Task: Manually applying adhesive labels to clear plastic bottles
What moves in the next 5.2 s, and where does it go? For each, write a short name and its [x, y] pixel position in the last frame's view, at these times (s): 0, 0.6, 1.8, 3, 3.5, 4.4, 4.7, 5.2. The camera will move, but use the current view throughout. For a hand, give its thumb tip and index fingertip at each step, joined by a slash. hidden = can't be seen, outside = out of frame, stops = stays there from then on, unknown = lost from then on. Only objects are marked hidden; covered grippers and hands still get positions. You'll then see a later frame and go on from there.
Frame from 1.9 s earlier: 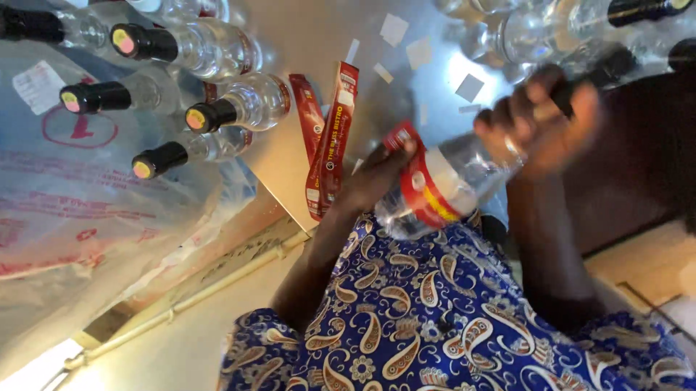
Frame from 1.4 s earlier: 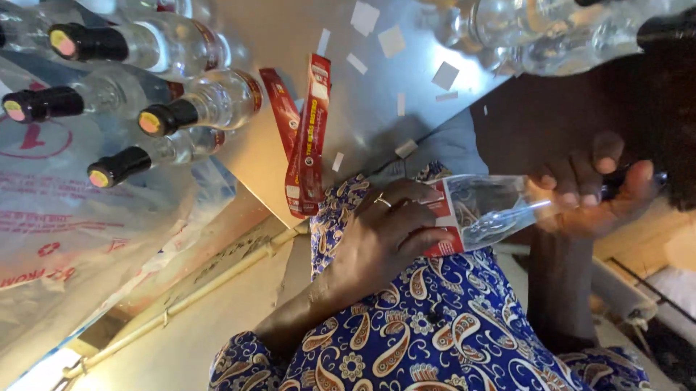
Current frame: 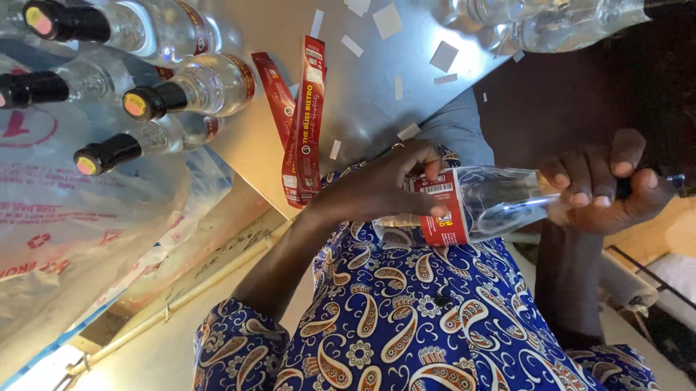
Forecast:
clear bottle with black cap: [500, 203] [368, 102] [211, 173] [224, 164] stops
red adhesive label strip: [444, 209] [308, 123] hidden hidden [250, 153] stops
red adhesive label strip: hidden hidden hidden [344, 142] [396, 115] [423, 138] [383, 101] [371, 93]
left hand: [442, 206]/[428, 181] [322, 148]/[282, 125] [266, 174]/[213, 164] [349, 91]/[368, 86] [397, 103]/[399, 78] [421, 134]/[424, 119] [384, 111]/[375, 104] [302, 41]/[298, 34]
right hand: [647, 176]/[619, 176] [381, 99]/[396, 82] [194, 248]/[170, 215] [383, 85]/[364, 85] [398, 125]/[381, 113] [460, 117]/[426, 110] [508, 110]/[491, 111] [430, 187]/[424, 164]

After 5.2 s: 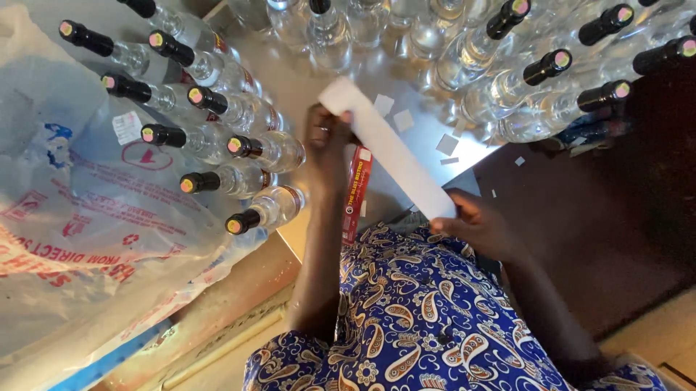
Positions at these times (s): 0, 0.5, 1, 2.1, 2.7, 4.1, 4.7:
clear bottle with black cap: [328, 36] [328, 36] [328, 36] [328, 36] [328, 36] [425, 134] [439, 139]
red adhesive label strip: [389, 150] [481, 172] [475, 179] [421, 136] [419, 146] [428, 178] [406, 176]
left hand: [346, 114]/[344, 111] [442, 169]/[432, 126] [474, 178]/[475, 163] [462, 187]/[464, 190] [410, 116]/[398, 104] [441, 130]/[411, 121] [412, 172]/[403, 176]
right hand: [436, 226]/[432, 209] [511, 177]/[534, 153] [514, 183]/[500, 172] [506, 196]/[500, 171] [453, 222]/[466, 190] [491, 152]/[490, 150] [459, 176]/[463, 170]

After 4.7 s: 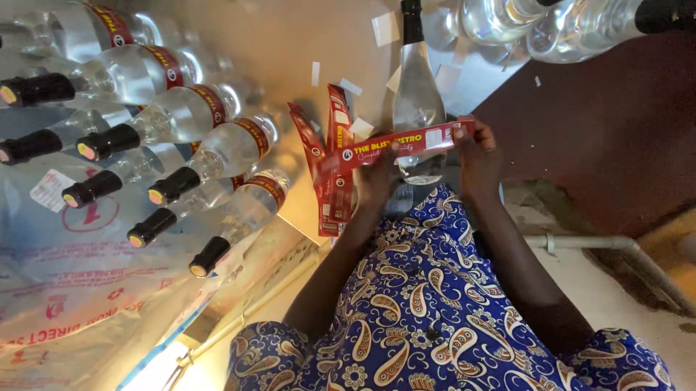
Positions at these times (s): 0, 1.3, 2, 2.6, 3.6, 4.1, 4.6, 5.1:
clear bottle with black cap: [416, 103] [415, 112] [410, 113] [392, 121] [395, 165] [465, 223] [473, 290] [481, 294]
red adhesive label strip: [389, 146] [385, 149] [380, 149] [373, 147] [385, 199] [417, 256] [428, 293] [428, 302]
left hand: [394, 143]/[385, 147] [398, 147]/[380, 138] [395, 147]/[381, 140] [367, 146]/[376, 144] [360, 172]/[370, 175] [399, 256]/[392, 241] [421, 314]/[411, 305] [425, 302]/[406, 299]
right hand: [458, 131]/[464, 119] [453, 123]/[448, 134] [441, 129]/[441, 134] [414, 118]/[420, 118] [413, 94]/[384, 100] [579, 112]/[552, 117] [660, 231]/[609, 232] [651, 264]/[605, 258]

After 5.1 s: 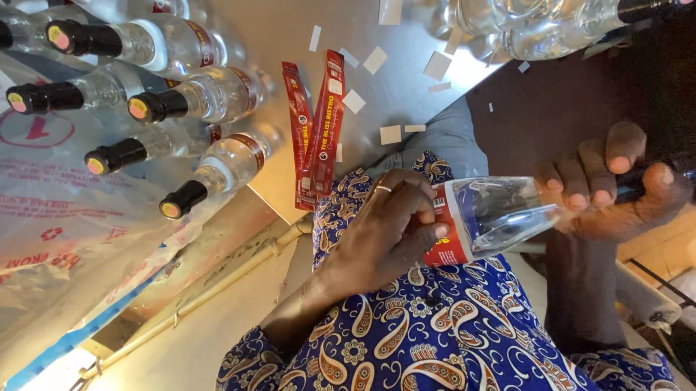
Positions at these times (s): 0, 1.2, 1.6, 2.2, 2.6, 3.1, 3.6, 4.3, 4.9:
clear bottle with black cap: [500, 214] [459, 133] [251, 140] stops
red adhesive label strip: [444, 228] [400, 152] hidden hidden hidden hidden hidden hidden hidden
red adhesive label strip: hidden hidden hidden hidden hidden [331, 113] [390, 134] [411, 150] [411, 160]
left hand: [441, 227]/[422, 225] [338, 143]/[292, 124] [355, 157]/[329, 135] [331, 145]/[326, 148] [344, 148]/[312, 119] [346, 127]/[314, 88] [370, 138]/[392, 114] [404, 146]/[404, 134] [404, 161]/[405, 141]
right hand: [656, 172]/[616, 172] [587, 132]/[561, 126] [226, 167]/[233, 155] [272, 145]/[261, 88] [328, 89]/[331, 64] [337, 80]/[324, 75] [405, 112]/[394, 108] [438, 134]/[422, 129] [443, 153]/[420, 131]

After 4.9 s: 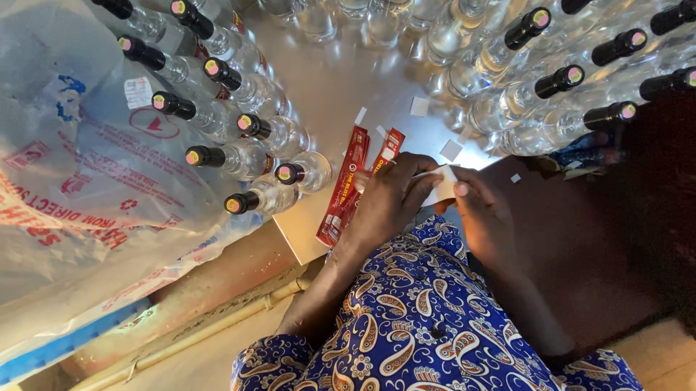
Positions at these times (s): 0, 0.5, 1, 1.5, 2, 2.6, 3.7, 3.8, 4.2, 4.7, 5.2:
clear bottle with black cap: [313, 16] [313, 16] [313, 16] [313, 16] [313, 16] [313, 16] outside outside [365, 35] [388, 68] [375, 63]
red adhesive label strip: [437, 186] [438, 179] [429, 177] [394, 152] [500, 179] [501, 181] [539, 171] [500, 188] [452, 156] [388, 111] [370, 123]
left hand: [436, 179]/[436, 168] [442, 185]/[439, 169] [420, 185]/[423, 170] [370, 98]/[365, 99] [467, 177]/[466, 136] [476, 180]/[479, 171] [348, 30]/[305, 11] outside [376, 37]/[349, 30] [387, 75]/[369, 72] [372, 118]/[362, 117]
right hand: [462, 185]/[444, 171] [440, 193]/[432, 180] [514, 179]/[498, 168] [426, 230]/[429, 223] [521, 182]/[541, 154] [549, 180]/[530, 161] [599, 190]/[597, 185] [601, 203]/[604, 198] [552, 163]/[554, 161] [445, 101]/[444, 106] [429, 102]/[428, 106]

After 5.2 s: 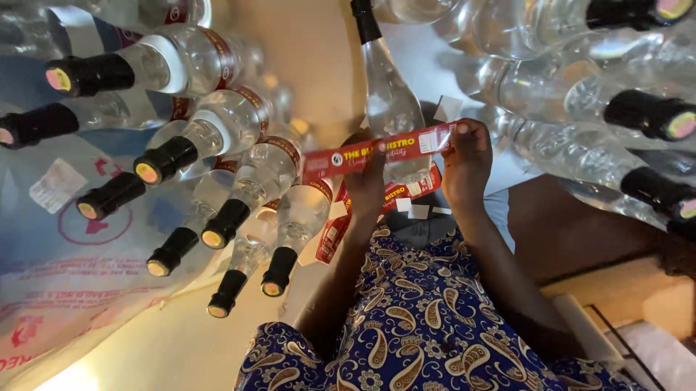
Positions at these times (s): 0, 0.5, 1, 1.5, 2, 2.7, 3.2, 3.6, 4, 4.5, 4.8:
clear bottle with black cap: [394, 109] [393, 101] [396, 104] [395, 106] [384, 109] [373, 122] [407, 146] [433, 189] [453, 303] outside outside
red adhesive label strip: [381, 150] [393, 145] [393, 146] [393, 146] [376, 146] [354, 146] [377, 155] [404, 178] [422, 267] [462, 365] [462, 381]
left hand: [384, 147]/[371, 139] [391, 152]/[376, 145] [389, 153]/[376, 144] [389, 152]/[374, 142] [363, 143]/[380, 148] [362, 150]/[372, 153] [389, 163]/[390, 171] [397, 171]/[411, 179] [420, 248]/[425, 232] [457, 387]/[460, 364] outside
right hand: [462, 124]/[459, 128] [453, 114]/[457, 113] [447, 112]/[449, 116] [440, 111]/[442, 117] [426, 108]/[423, 111] [390, 143]/[389, 127] [390, 86]/[389, 82] [456, 115]/[447, 118] [537, 200]/[510, 163] outside/[671, 358] outside

